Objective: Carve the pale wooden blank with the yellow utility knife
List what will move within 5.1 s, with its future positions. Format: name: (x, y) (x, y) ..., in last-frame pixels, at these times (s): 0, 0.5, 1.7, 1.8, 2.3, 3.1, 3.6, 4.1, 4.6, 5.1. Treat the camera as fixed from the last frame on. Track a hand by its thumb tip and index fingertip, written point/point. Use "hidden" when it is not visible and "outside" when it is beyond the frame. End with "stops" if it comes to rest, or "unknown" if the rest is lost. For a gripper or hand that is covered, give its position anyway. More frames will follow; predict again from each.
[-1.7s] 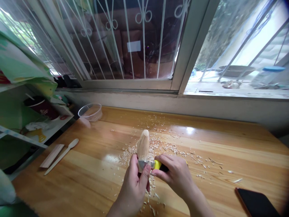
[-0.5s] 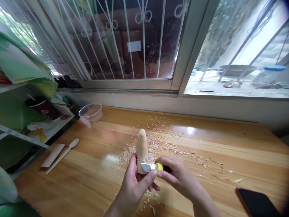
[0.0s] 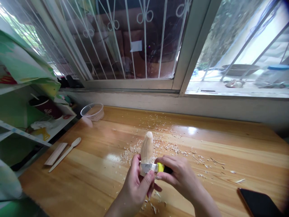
pale wooden blank: (147, 153) (146, 151) (145, 149) (142, 148) (148, 150) (144, 162) stops
yellow and black utility knife: (162, 168) (161, 166) (166, 163) (173, 163) (169, 159) (160, 164) (160, 166) (160, 166) (161, 163) (162, 162)
left hand: (153, 166)/(149, 160) (156, 165)/(148, 158) (155, 163)/(148, 155) (151, 158)/(146, 156) (139, 151)/(137, 146) (150, 164)/(150, 157) (151, 164)/(151, 158) (151, 164)/(151, 158) (152, 161)/(152, 160) (152, 162)/(152, 163)
right hand: (155, 177)/(155, 167) (155, 173)/(156, 168) (163, 163)/(163, 169) (171, 160)/(165, 165) (157, 150)/(158, 151) (155, 167)/(157, 167) (153, 169)/(157, 167) (154, 170)/(157, 167) (154, 167)/(157, 165) (155, 166)/(158, 164)

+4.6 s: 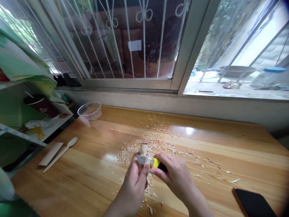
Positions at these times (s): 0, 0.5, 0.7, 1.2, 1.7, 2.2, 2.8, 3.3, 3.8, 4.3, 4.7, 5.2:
yellow and black utility knife: (158, 163) (159, 163) (158, 166) (166, 159) (161, 164) (162, 166) (160, 166) (161, 162) (161, 166) (160, 166) stops
left hand: (149, 162)/(149, 161) (149, 162)/(149, 163) (149, 163)/(150, 161) (151, 163)/(149, 158) (150, 162)/(149, 165) (152, 164)/(151, 159) (151, 164)/(150, 158) (150, 160)/(145, 165) (151, 162)/(147, 158) (150, 161)/(145, 158) (149, 160)/(144, 158) (148, 159)/(143, 159)
right hand: (151, 167)/(154, 165) (152, 166)/(156, 164) (151, 170)/(154, 169) (158, 163)/(160, 160) (153, 170)/(158, 165) (156, 172)/(160, 167) (154, 174)/(158, 169) (155, 168)/(158, 163) (153, 172)/(158, 167) (153, 170)/(157, 166) stops

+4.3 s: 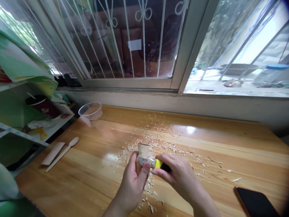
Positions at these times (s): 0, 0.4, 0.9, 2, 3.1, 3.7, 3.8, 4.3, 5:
yellow and black utility knife: (160, 165) (159, 164) (159, 163) (162, 157) (160, 161) (158, 164) (158, 164) (158, 164) (160, 160)
left hand: (150, 159)/(146, 156) (149, 158)/(144, 157) (148, 158)/(143, 158) (146, 155)/(140, 154) (147, 160)/(148, 155) (145, 161)/(144, 151) (145, 160)/(145, 153) (147, 159)/(147, 157) (148, 157)/(146, 159)
right hand: (153, 168)/(157, 165) (152, 169)/(156, 165) (152, 169)/(155, 164) (156, 159)/(158, 159) (153, 165)/(156, 163) (151, 168)/(155, 167) (151, 167)/(155, 167) (150, 168)/(155, 165) (151, 165)/(157, 164)

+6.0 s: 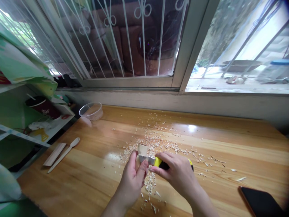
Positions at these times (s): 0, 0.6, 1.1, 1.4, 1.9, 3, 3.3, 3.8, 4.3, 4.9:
left hand: (147, 158)/(144, 158) (148, 159)/(145, 155) (149, 160)/(146, 158) (149, 161)/(146, 159) (150, 160)/(145, 159) (151, 162)/(145, 159) (150, 161)/(144, 161) (150, 162)/(144, 163) (149, 159)/(142, 165) (150, 163)/(145, 162)

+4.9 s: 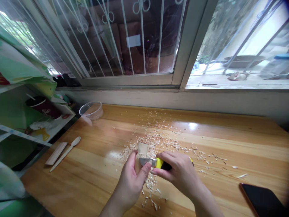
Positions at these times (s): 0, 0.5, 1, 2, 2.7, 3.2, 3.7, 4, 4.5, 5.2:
pale wooden blank: (141, 159) (140, 158) (142, 157) (140, 158) (140, 158) (140, 158) (140, 160) (147, 169) (145, 144) (156, 156)
yellow and black utility knife: (161, 164) (159, 164) (161, 164) (161, 161) (161, 161) (168, 154) (175, 153) (164, 161) (165, 157) (170, 156)
left hand: (151, 161)/(146, 160) (149, 159)/(145, 158) (150, 160)/(147, 159) (150, 156)/(144, 158) (150, 157)/(145, 159) (149, 155)/(143, 156) (140, 150)/(144, 159) (152, 176)/(147, 167) (135, 148)/(137, 144) (154, 159)/(156, 163)
right hand: (152, 170)/(159, 165) (150, 168)/(157, 167) (152, 171)/(158, 165) (151, 167)/(157, 162) (152, 168)/(158, 164) (159, 155)/(163, 156) (171, 141)/(169, 148) (154, 153)/(151, 151) (153, 151)/(158, 152) (159, 146)/(161, 142)

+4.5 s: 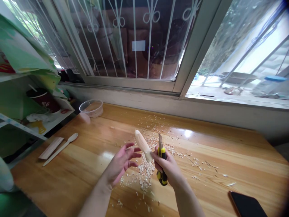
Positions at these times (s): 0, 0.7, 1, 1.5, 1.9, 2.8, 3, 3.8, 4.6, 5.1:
pale wooden blank: (144, 146) (154, 158) (154, 162) (143, 149) (143, 150) (146, 151) (146, 151) (147, 151) (142, 149) (143, 149)
yellow and black utility knife: (162, 160) (168, 159) (167, 158) (160, 162) (158, 169) (159, 169) (158, 168) (159, 168) (155, 165) (155, 166)
left hand: (135, 148)/(136, 145) (152, 161)/(153, 164) (160, 177)/(158, 175) (152, 164)/(149, 162) (150, 168)/(148, 169) (152, 169)/(148, 166) (152, 166)/(149, 168) (154, 166)/(147, 161) (148, 161)/(143, 161) (147, 162)/(142, 165)
right hand: (151, 153)/(155, 154) (158, 148)/(159, 145) (156, 149)/(156, 144) (157, 156)/(161, 166) (156, 159)/(161, 173) (157, 160)/(162, 173) (158, 158)/(162, 172) (158, 159)/(162, 173) (155, 157)/(159, 171) (155, 157)/(159, 170)

